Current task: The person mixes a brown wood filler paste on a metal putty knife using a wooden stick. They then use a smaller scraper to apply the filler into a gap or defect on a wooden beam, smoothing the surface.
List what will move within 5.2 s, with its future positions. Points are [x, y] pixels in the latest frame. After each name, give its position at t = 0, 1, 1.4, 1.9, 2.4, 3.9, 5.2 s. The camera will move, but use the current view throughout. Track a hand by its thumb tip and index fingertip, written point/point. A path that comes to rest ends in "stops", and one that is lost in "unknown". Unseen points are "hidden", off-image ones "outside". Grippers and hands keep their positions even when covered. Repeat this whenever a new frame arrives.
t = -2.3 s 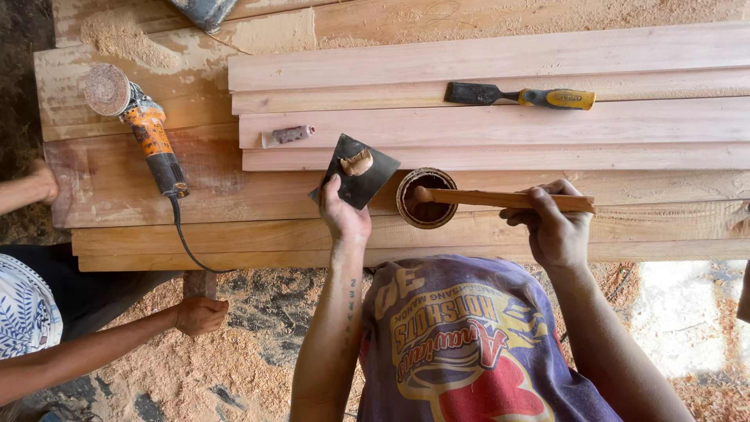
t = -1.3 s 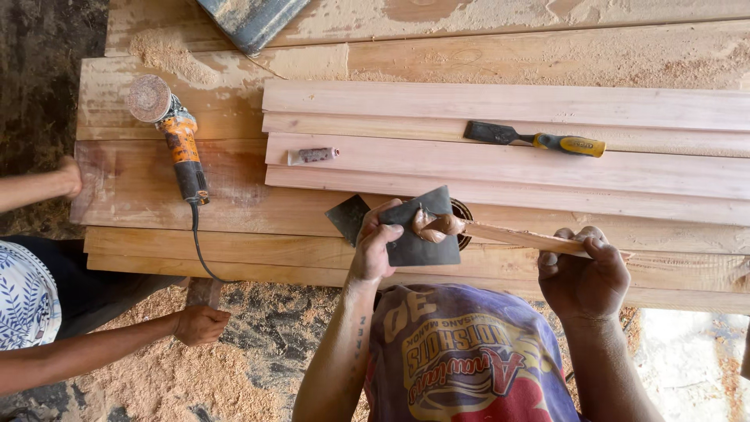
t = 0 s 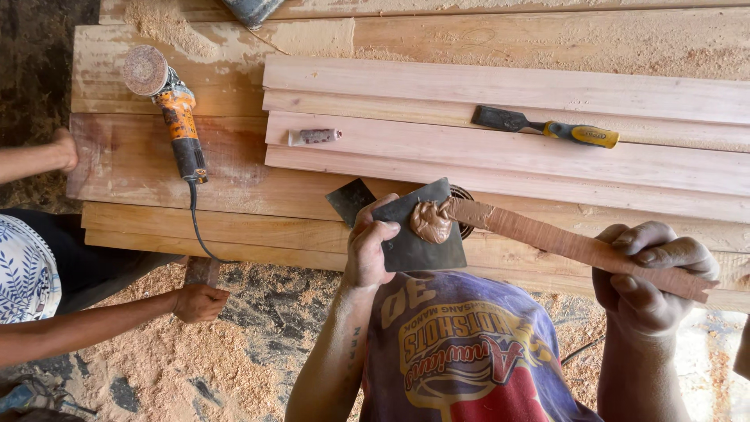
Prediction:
large metal putty knife with filler: [421, 229] [328, 246] [326, 258] [303, 258] [311, 222] [349, 211] [376, 176]
flat wooden stick: [574, 246] [500, 227] [449, 176] stops
small metal scraper: [352, 202] [352, 202] [352, 202] [352, 202] [352, 202] hidden [487, 273]
small red and white hardener tube: [314, 137] [314, 137] [314, 137] [332, 171] [334, 259] [369, 280] [400, 259]
left hand: [389, 226]/[397, 215] [310, 259]/[313, 227] [311, 277]/[313, 243] [296, 274]/[294, 245] [308, 233]/[315, 226] [364, 264]/[324, 241] [365, 225]/[346, 204]
right hand: [627, 279]/[642, 263] [528, 245]/[549, 196] [429, 215]/[437, 197] [343, 174]/[354, 165] [347, 265]/[342, 252] [363, 276]/[360, 250] [492, 271]/[494, 249]

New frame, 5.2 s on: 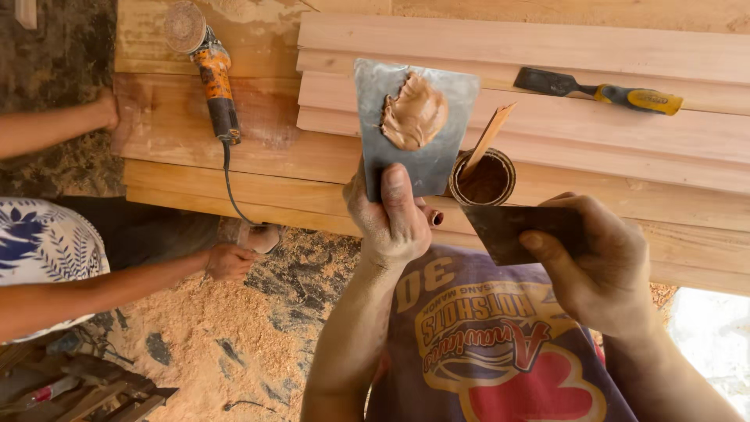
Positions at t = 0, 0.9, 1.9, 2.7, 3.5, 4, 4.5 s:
large metal putty knife with filler: [412, 129] [431, 130] [447, 129] [457, 136] [460, 147] [447, 140] [456, 141]
small metal scraper: [525, 233] [541, 243] [549, 238] [542, 239] [516, 242] [523, 241] [523, 242]
small red and white hardener tube: [432, 216] [437, 222] [449, 222] stops
left hand: [398, 180]/[379, 158] [403, 186]/[382, 163] [418, 183]/[411, 162] [431, 178]/[431, 165] [439, 180]/[439, 174] [429, 176]/[430, 175] [433, 174]/[431, 178]
right hand: [528, 236]/[532, 213] [535, 245]/[555, 214] [542, 240]/[563, 211] [533, 242]/[548, 213] [521, 234]/[519, 213] [534, 232]/[532, 217] [526, 238]/[531, 220]

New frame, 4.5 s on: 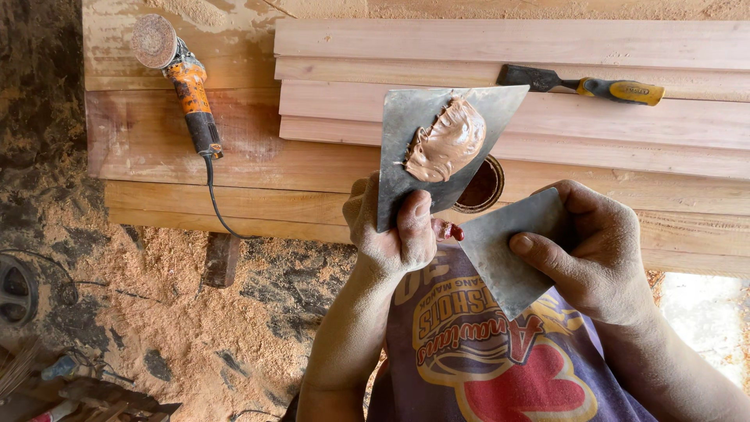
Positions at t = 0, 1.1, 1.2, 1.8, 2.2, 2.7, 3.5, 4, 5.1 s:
large metal putty knife with filler: [442, 150] [443, 137] [417, 123] [365, 18] outside [403, 104] [441, 190] [445, 177] [433, 183]
small metal scraper: [516, 249] [513, 252] [522, 248] [578, 201] [611, 170] [570, 142] [581, 182] [550, 205] [519, 177]
small red and white hardener tube: [443, 229] [440, 223] [422, 209] [390, 66] outside outside stops
left hand: [421, 186]/[419, 188] [414, 175]/[419, 173] [390, 161]/[402, 159] [361, 1]/[370, 13] outside [375, 116]/[383, 87] [402, 186]/[413, 154] [418, 178]/[419, 162] [405, 185]/[408, 173]
right hand: [519, 240]/[523, 222] [522, 238]/[515, 221] [536, 236]/[527, 219] [608, 189]/[586, 170] [643, 156]/[616, 132] [590, 133]/[598, 106] [569, 175]/[589, 125] [545, 200]/[553, 152] [531, 185]/[497, 176]

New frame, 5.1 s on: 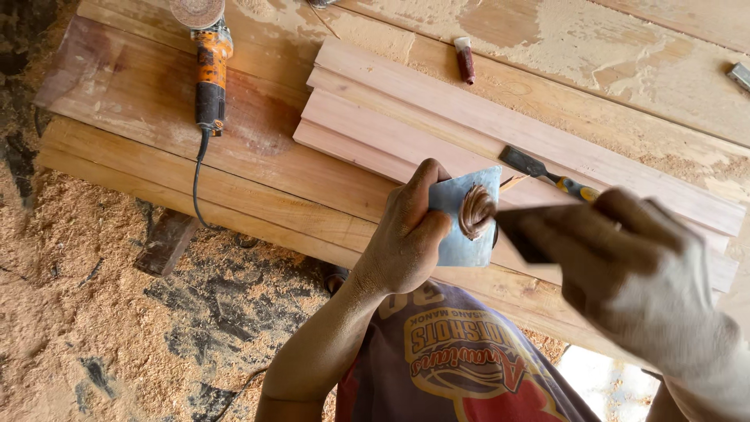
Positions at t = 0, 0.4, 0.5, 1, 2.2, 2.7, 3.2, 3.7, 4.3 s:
large metal putty knife with filler: [464, 218] [462, 218] [457, 217] [460, 220] [463, 226] [460, 227] [457, 227] stops
small metal scraper: [544, 232] [526, 237] [528, 244] [527, 256] [538, 236] [547, 229] [552, 229] [523, 266] [537, 262]
left hand: [436, 213]/[443, 203] [433, 216]/[440, 206] [430, 217]/[438, 205] [431, 221]/[439, 208] [430, 225]/[443, 209] [428, 225]/[439, 210] [427, 227]/[434, 215] stops
right hand: [551, 242]/[527, 227] [542, 241]/[511, 219] [550, 246]/[513, 224] [551, 251]/[514, 231] [542, 247]/[512, 223] [540, 252]/[518, 225] [547, 252]/[517, 222] [536, 262]/[506, 235] [549, 264]/[507, 230]

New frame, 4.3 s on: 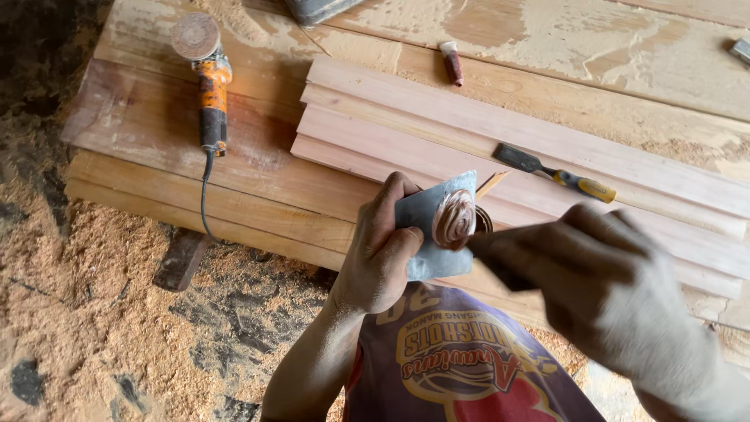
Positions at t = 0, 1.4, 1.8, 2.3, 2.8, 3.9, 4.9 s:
large metal putty knife with filler: [437, 226] [440, 233] [430, 233] [429, 230] [440, 235] [458, 229] [444, 214]
small metal scraper: [516, 254] [524, 229] [510, 261] [499, 266] [530, 260] [552, 276] [577, 248]
left hand: [409, 231]/[415, 218] [407, 235]/[415, 217] [402, 237]/[411, 222] [400, 236]/[404, 217] [392, 213]/[415, 183] [419, 206]/[441, 188] [413, 207]/[419, 178]
right hand: [530, 256]/[483, 225] [530, 248]/[491, 226] [524, 253]/[484, 231] [527, 273]/[495, 243] [506, 275]/[510, 256] [548, 264]/[546, 245] [576, 246]/[590, 220]

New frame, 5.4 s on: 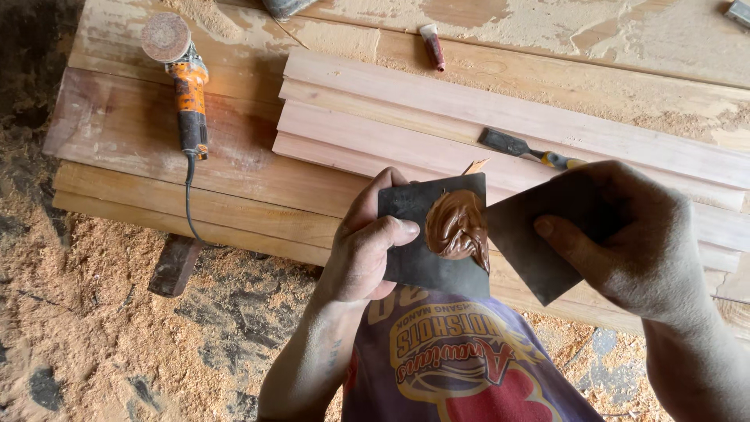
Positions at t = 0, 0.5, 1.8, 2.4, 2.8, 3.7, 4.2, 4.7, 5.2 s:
small metal scraper: [546, 234] [556, 234] [525, 233] [516, 239] [527, 234] [507, 253] [506, 257] [500, 255] [500, 259]
left hand: [404, 227]/[408, 200] [412, 224]/[419, 202] [414, 240]/[420, 219] [414, 237]/[419, 216] [411, 238]/[420, 214] [405, 242]/[414, 219] [409, 244]/[416, 219] [402, 242]/[412, 218] [405, 240]/[414, 216]
right hand: [548, 225]/[561, 188] [539, 254]/[544, 228] [542, 246]/[498, 231] [538, 247]/[495, 233] [542, 249]/[487, 226] [517, 256]/[480, 238] [537, 247]/[482, 235] [522, 249]/[482, 236] [529, 248]/[480, 230]

